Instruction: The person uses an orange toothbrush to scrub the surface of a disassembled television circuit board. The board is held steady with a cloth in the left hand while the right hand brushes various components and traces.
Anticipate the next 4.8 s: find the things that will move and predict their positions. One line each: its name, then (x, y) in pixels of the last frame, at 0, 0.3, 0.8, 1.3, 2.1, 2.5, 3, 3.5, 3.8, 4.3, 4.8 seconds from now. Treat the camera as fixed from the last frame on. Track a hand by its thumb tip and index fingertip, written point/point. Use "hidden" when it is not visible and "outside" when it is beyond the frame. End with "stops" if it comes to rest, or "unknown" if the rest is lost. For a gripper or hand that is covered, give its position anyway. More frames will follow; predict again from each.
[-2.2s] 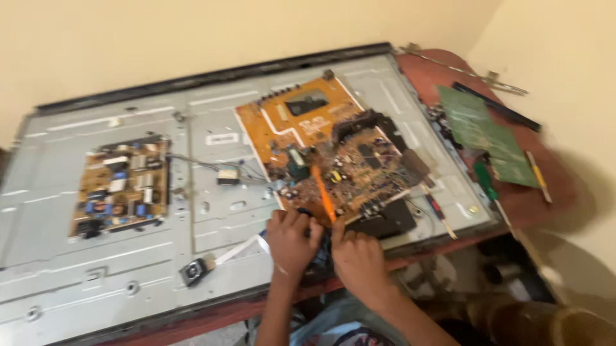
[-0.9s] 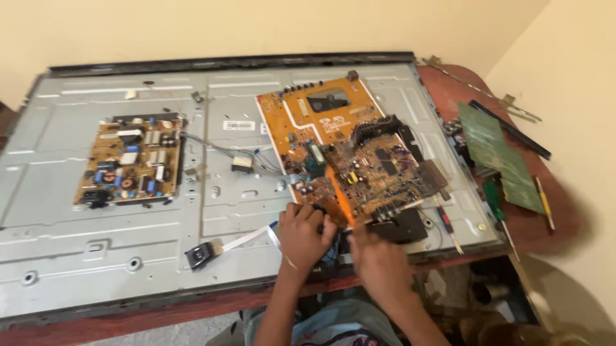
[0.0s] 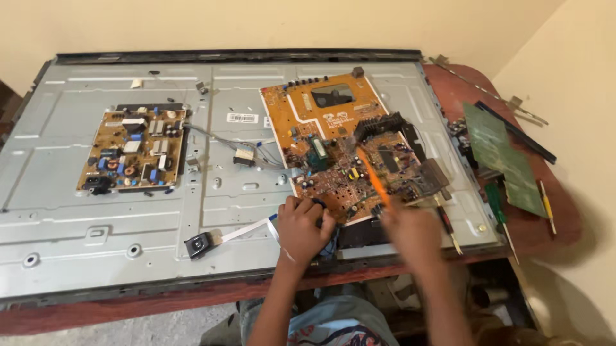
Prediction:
orange toothbrush: (376, 183) (371, 181) (387, 231) (414, 231) (354, 239) (391, 244) (432, 240) (385, 186) (392, 193) (353, 190) (409, 221)
left hand: (327, 213)/(321, 215) (326, 212)/(320, 216) (324, 212)/(318, 216) (325, 213)/(319, 214) (325, 211)/(319, 217) (329, 213)/(322, 217) (342, 227)/(322, 219) (335, 225)/(323, 222) stops
right hand: (386, 212)/(397, 216) (374, 220)/(385, 216) (407, 261)/(412, 250) (425, 264)/(436, 261) (373, 276)/(374, 261) (417, 274)/(427, 256) (456, 276)/(454, 255) (406, 212)/(407, 197) (395, 221)/(398, 195) (373, 220)/(368, 202) (422, 257)/(422, 237)

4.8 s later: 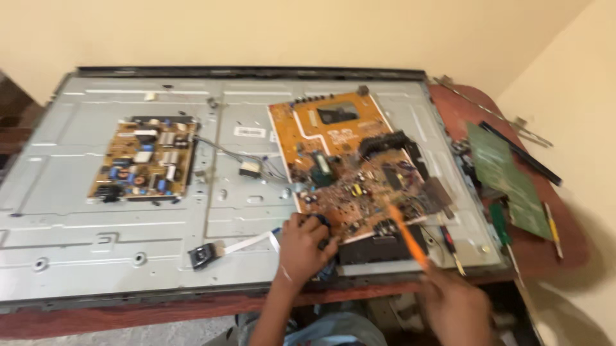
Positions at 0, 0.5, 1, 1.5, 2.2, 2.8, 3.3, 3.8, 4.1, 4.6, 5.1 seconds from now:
orange toothbrush: (410, 240) (349, 207) (429, 234) (352, 209) (394, 213) (386, 237) (386, 197) (412, 237) (392, 199) (369, 233) (403, 215)
right hand: (424, 278)/(423, 257) (363, 240)/(364, 224) (442, 263)/(444, 252) (366, 240)/(365, 230) (409, 237)/(411, 233) (406, 265)/(406, 255) (390, 225)/(392, 225) (430, 271)/(432, 269) (400, 220)/(403, 224) (381, 260)/(383, 256) (411, 242)/(415, 249)

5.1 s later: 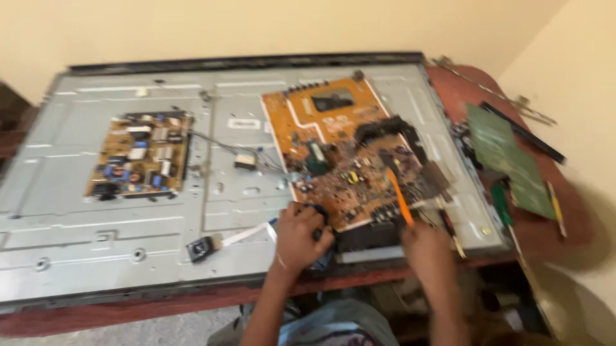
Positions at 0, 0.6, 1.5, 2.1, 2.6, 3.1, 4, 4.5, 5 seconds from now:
orange toothbrush: (401, 200) (361, 189) (412, 195) (346, 216) (388, 245) (397, 189) (381, 235) (396, 188) (367, 217)
right hand: (410, 227)/(415, 233) (374, 217)/(381, 213) (423, 222)/(427, 226) (363, 249)/(368, 248) (411, 278)/(411, 265) (406, 212)/(411, 215) (404, 262)/(406, 248) (406, 214)/(409, 216) (389, 250)/(394, 247)

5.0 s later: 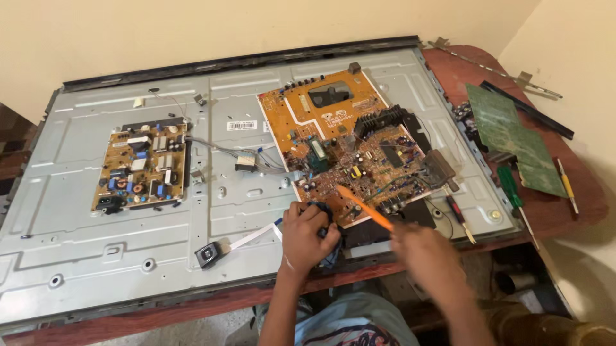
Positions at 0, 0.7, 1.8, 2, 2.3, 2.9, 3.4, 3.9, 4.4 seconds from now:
orange toothbrush: (372, 211) (408, 174) (407, 180) (377, 173) (349, 206) (386, 170) (368, 221) (374, 170) (379, 212)
right hand: (396, 244)/(401, 240) (409, 199)/(414, 204) (415, 200)/(422, 206) (381, 190)/(383, 197) (361, 234)/(369, 240) (393, 196)/(396, 201) (390, 244)/(394, 247) (379, 192)/(388, 200) (395, 241)/(399, 242)

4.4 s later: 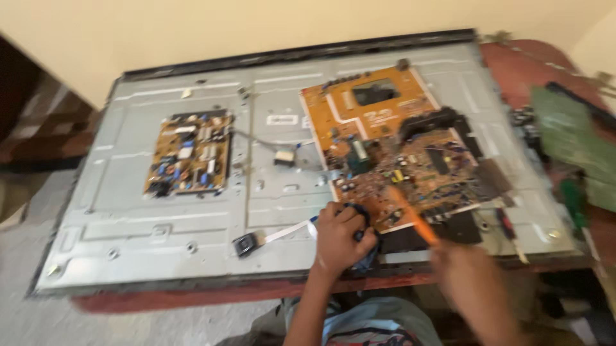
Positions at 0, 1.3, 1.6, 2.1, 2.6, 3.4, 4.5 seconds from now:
orange toothbrush: (418, 221) (406, 214) (436, 226) (439, 184) (381, 217) (407, 195) (427, 232)
right hand: (434, 253)/(438, 254) (429, 245)/(438, 244) (461, 252)/(463, 246) (449, 212)/(456, 221) (399, 246)/(406, 250) (409, 221)/(411, 228) (443, 263)/(449, 268)

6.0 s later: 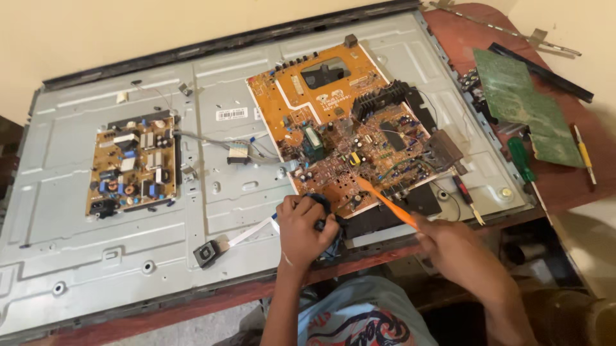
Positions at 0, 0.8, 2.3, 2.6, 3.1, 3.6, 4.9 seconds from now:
orange toothbrush: (394, 208) (357, 173) (412, 200) (412, 161) (341, 194) (421, 179) (401, 232)
right hand: (416, 231)/(415, 228) (370, 200)/(377, 202) (429, 236)/(432, 235) (425, 183)/(433, 190) (360, 221)/(369, 217) (431, 205)/(438, 207) (428, 263)/(430, 250)

